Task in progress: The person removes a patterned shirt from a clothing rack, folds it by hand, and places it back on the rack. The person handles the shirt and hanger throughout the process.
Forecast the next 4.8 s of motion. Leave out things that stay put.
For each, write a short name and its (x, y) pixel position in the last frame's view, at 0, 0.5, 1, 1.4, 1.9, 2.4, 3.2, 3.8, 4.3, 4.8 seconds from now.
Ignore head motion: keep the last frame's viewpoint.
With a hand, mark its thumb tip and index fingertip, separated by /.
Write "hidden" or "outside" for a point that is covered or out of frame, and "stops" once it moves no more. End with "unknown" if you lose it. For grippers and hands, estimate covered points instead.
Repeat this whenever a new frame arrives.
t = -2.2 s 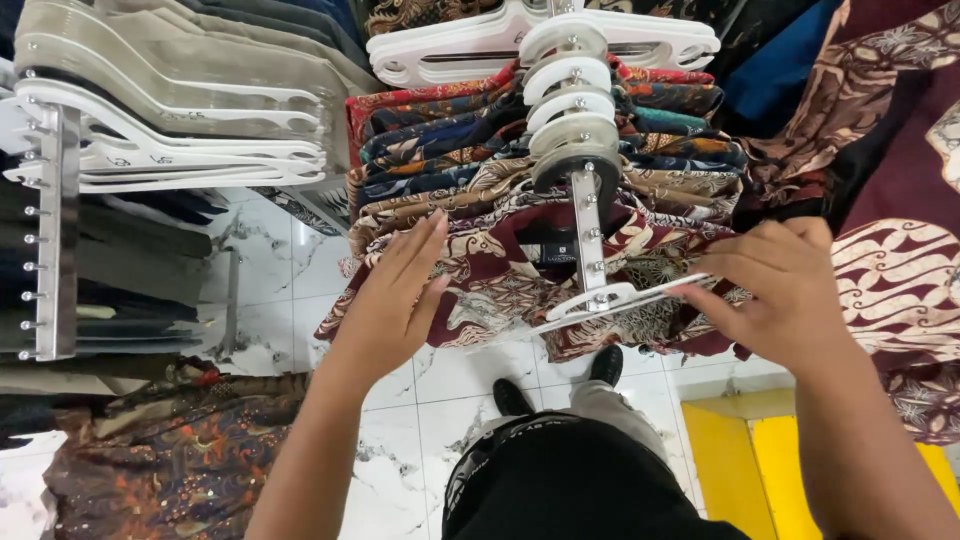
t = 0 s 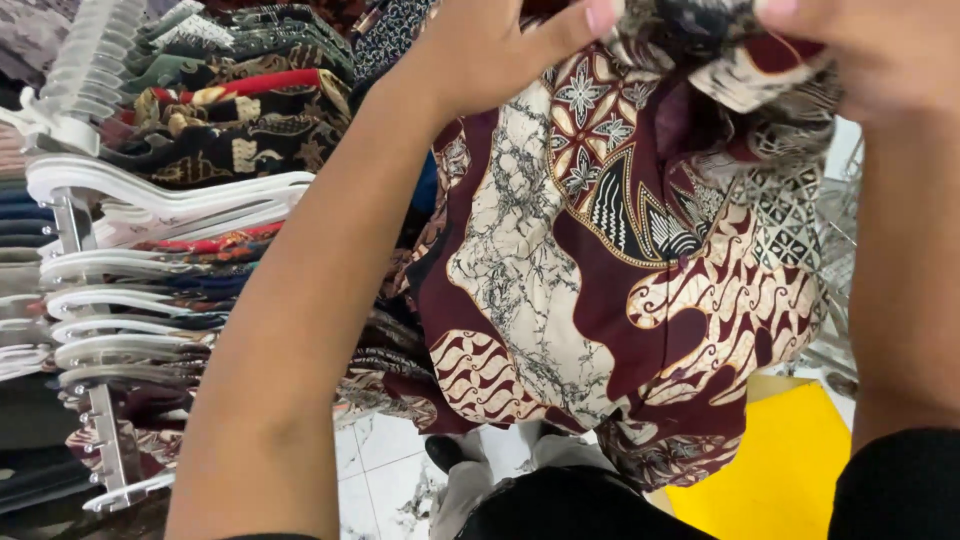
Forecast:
maroon and cream batik shirt: (622, 240) (485, 477) outside outside outside outside outside outside outside outside

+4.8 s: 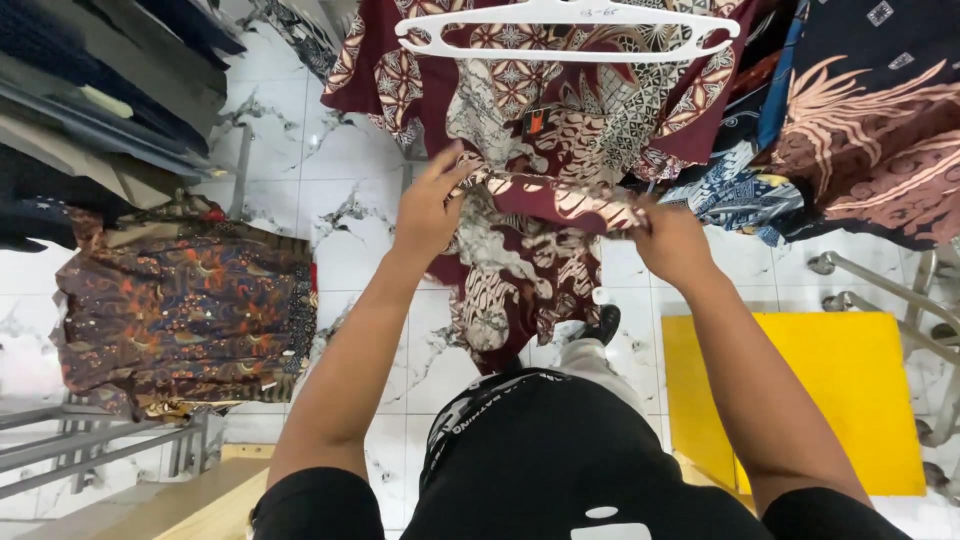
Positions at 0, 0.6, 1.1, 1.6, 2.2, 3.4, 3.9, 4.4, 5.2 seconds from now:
maroon and cream batik shirt: (528, 252) (545, 272) (528, 256) (485, 234) (512, 261) (501, 270) (565, 286) (556, 303) (538, 264)
white plastic hanger: (569, 24) (569, 24) (569, 24) (561, 23) (574, 66) (645, 238) (609, 263) (605, 293) (630, 267)
left hand: (458, 191)/(476, 167) (472, 239)/(494, 210) (500, 239)/(487, 262) (521, 244)/(499, 268) (490, 240)/(492, 258) (520, 228)/(517, 237) (575, 268)/(568, 264) (576, 278)/(574, 278) (400, 230)/(391, 198)
right hand: (634, 227)/(638, 221) (618, 210)/(622, 239) (576, 193)/(578, 182) outside (596, 62)/(600, 51) (657, 239)/(665, 232) (604, 269)/(610, 260) (599, 294)/(596, 306) (633, 271)/(649, 288)

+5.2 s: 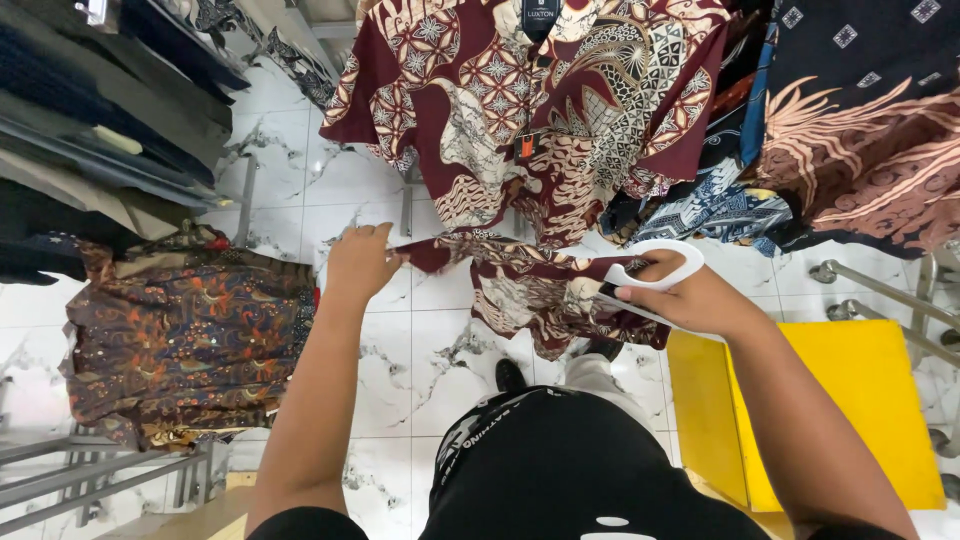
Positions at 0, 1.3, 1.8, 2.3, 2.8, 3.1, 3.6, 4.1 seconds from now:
maroon and cream batik shirt: (533, 288) (507, 290) (519, 251) (536, 234) (560, 278) (534, 279) (517, 250) (595, 205)
white plastic hanger: (622, 288) (526, 266) (519, 251) (491, 219) (511, 214) (509, 196) (518, 196) (563, 165)
left hand: (398, 257)/(389, 227) (472, 208)/(494, 182) (473, 188)/(492, 182) (452, 171)/(464, 165) (481, 162)/(500, 154) (477, 156)/(494, 150) (468, 194)/(460, 171) (507, 179)/(505, 156)
right hand: (623, 293)/(640, 309) (539, 268)/(526, 235) (590, 238)/(592, 217) (627, 259)/(623, 264) (587, 329)/(593, 343) (535, 323)/(550, 339) (568, 284)/(574, 305) (592, 227)/(594, 231)

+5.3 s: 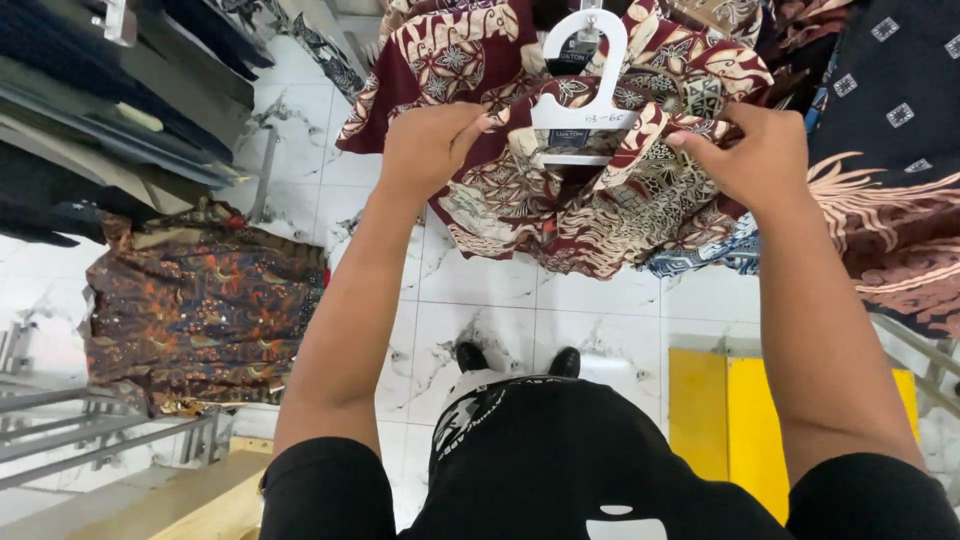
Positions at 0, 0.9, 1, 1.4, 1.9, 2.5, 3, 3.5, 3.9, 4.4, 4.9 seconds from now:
maroon and cream batik shirt: (578, 187) (569, 179) (570, 178) (556, 177) (555, 173) (574, 200) (576, 206) (569, 202) stops
left hand: (482, 119)/(481, 130) (353, 197)/(335, 221) (354, 219)/(340, 231) (372, 241)/(366, 266) (403, 256)/(409, 260) (547, 289)/(549, 258) (556, 277)/(561, 262) (561, 291)/(563, 278) (564, 294)/(566, 284) (562, 296)/(559, 285) (567, 298)/(567, 282)
right hand: (675, 138)/(722, 108) (755, 266)/(759, 268) (672, 291)/(678, 300) (533, 212)/(533, 215) (566, 221)/(567, 239) (573, 311)/(574, 310) (572, 304)/(577, 305) (569, 296)/(568, 291) (576, 294)/(577, 289) (570, 297)/(567, 297) (571, 296)/(569, 300)

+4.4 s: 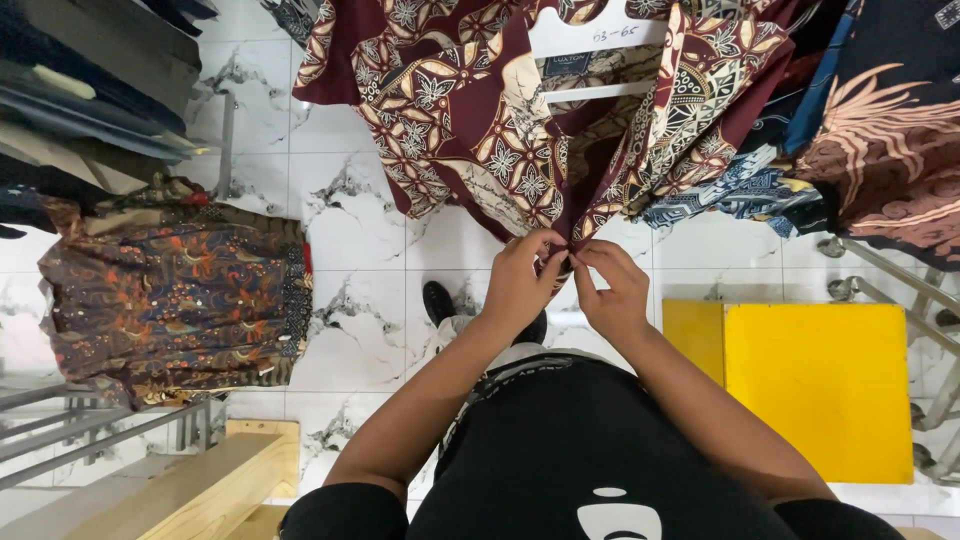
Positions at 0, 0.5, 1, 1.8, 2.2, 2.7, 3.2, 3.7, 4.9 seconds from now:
left hand: (566, 255)/(562, 243) (572, 257)/(571, 238) (592, 239)/(597, 239) (606, 243)/(605, 236) (602, 241)/(606, 233) (597, 255)/(600, 261) (576, 247)/(562, 260) (556, 196)/(549, 161) (572, 218)/(574, 193)
right hand: (575, 255)/(571, 255) (575, 254)/(575, 258) (606, 247)/(626, 233) (621, 243)/(634, 258) (618, 253)/(634, 248) (621, 226)/(620, 224) (607, 236)/(615, 239) (601, 260)/(606, 257) (579, 221)/(587, 221)

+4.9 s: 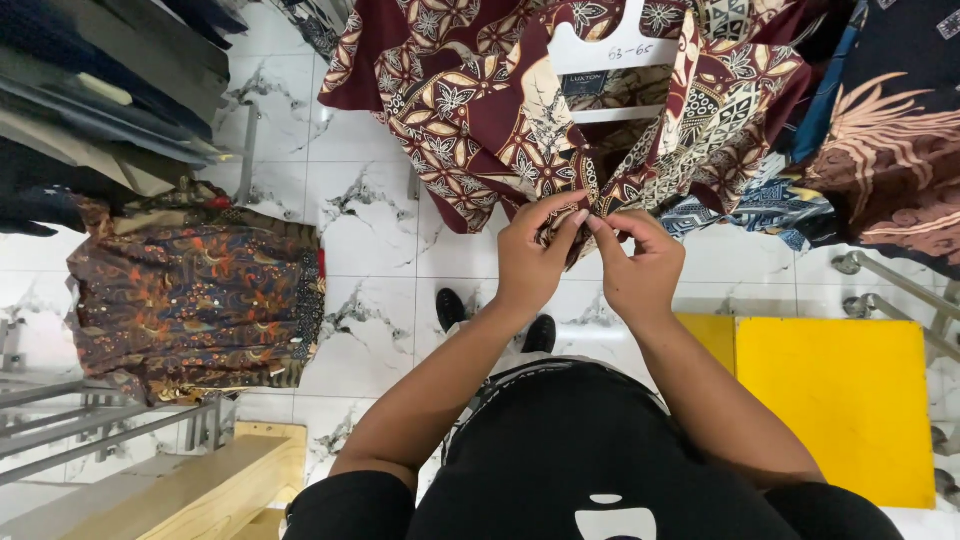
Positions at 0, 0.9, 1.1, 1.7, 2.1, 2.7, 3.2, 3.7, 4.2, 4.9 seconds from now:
maroon and cream batik shirt: (585, 150) (592, 140) (594, 137) (598, 135) (601, 134) (600, 128) (599, 138) (600, 136) (605, 138) (618, 131)
left hand: (582, 215)/(585, 191) (590, 214)/(605, 185) (592, 216)/(608, 184) (622, 198)/(657, 180) (640, 190)/(648, 166) (638, 182)/(645, 168) (638, 197)/(632, 202) (642, 202)/(628, 218) (589, 135)/(598, 104) (625, 121)/(614, 126)
right hand: (589, 220)/(597, 220) (594, 210)/(608, 213) (601, 209)/(614, 215) (633, 206)/(633, 202) (658, 183)/(689, 173) (653, 184)/(662, 191) (649, 190)/(647, 199) (658, 173)/(654, 183) (678, 160)/(684, 162) (643, 152)/(646, 147)

